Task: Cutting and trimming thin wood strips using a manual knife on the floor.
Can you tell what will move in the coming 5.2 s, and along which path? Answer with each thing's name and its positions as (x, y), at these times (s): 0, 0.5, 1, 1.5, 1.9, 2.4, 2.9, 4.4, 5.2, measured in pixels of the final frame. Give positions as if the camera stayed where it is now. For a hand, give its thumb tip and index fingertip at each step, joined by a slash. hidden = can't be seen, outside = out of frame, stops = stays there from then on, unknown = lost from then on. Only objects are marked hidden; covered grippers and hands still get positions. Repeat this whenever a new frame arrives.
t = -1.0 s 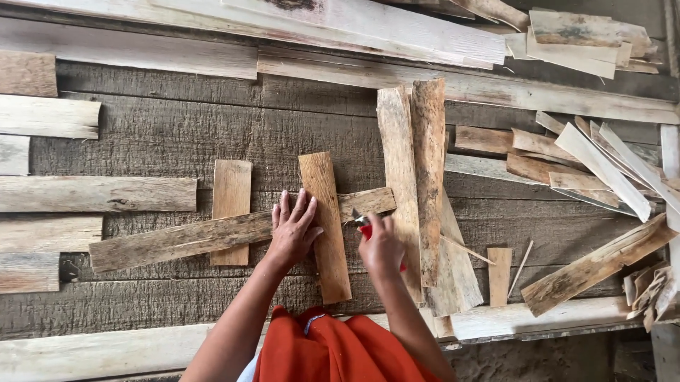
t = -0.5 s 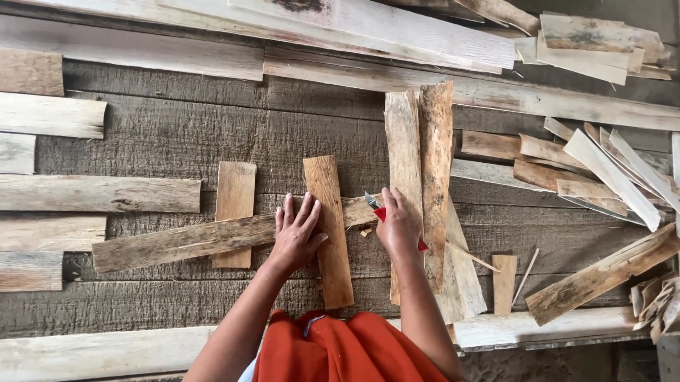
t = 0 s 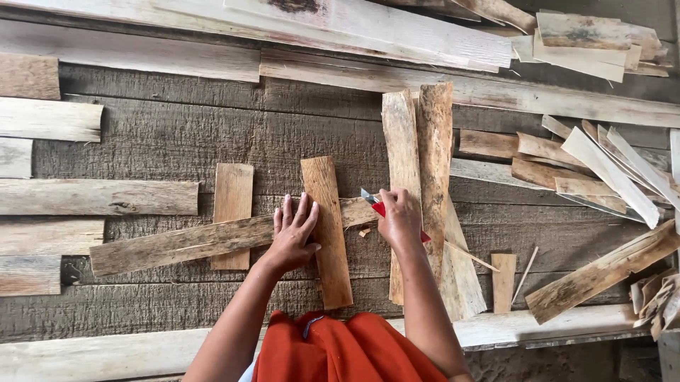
red utility knife: (390, 215) (391, 214) (339, 260) (343, 260) (376, 229) (358, 236) (358, 235) hidden (361, 254)
left hand: (321, 251)/(318, 206) (323, 251)/(318, 206) (300, 243)/(309, 200) (318, 234)/(316, 206) (330, 245)/(326, 208) (330, 246)/(325, 209) (331, 246)/(326, 209) (319, 244)/(334, 206) (318, 246)/(334, 206)
right hand: (385, 221)/(383, 195) (389, 219)/(382, 196) (312, 266)/(343, 225) (319, 262)/(345, 222) (365, 235)/(374, 222) (347, 237)/(352, 233) (347, 230)/(352, 229) (353, 257)/(355, 253) (347, 228)/(348, 222)

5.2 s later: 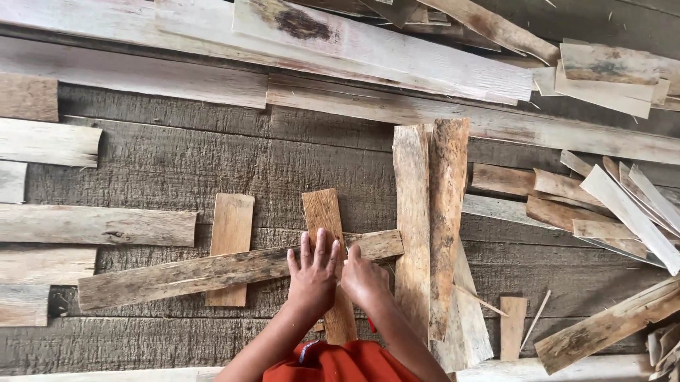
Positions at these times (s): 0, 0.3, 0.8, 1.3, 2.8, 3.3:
left hand: (317, 285)/(337, 241) (318, 285)/(337, 240) (327, 283)/(337, 241) (334, 281)/(338, 242) stops
right hand: (349, 265)/(351, 258) (352, 285)/(353, 277) (350, 261)/(356, 252) (352, 268)/(354, 253) (351, 270)/(352, 266) (366, 279)/(364, 282)

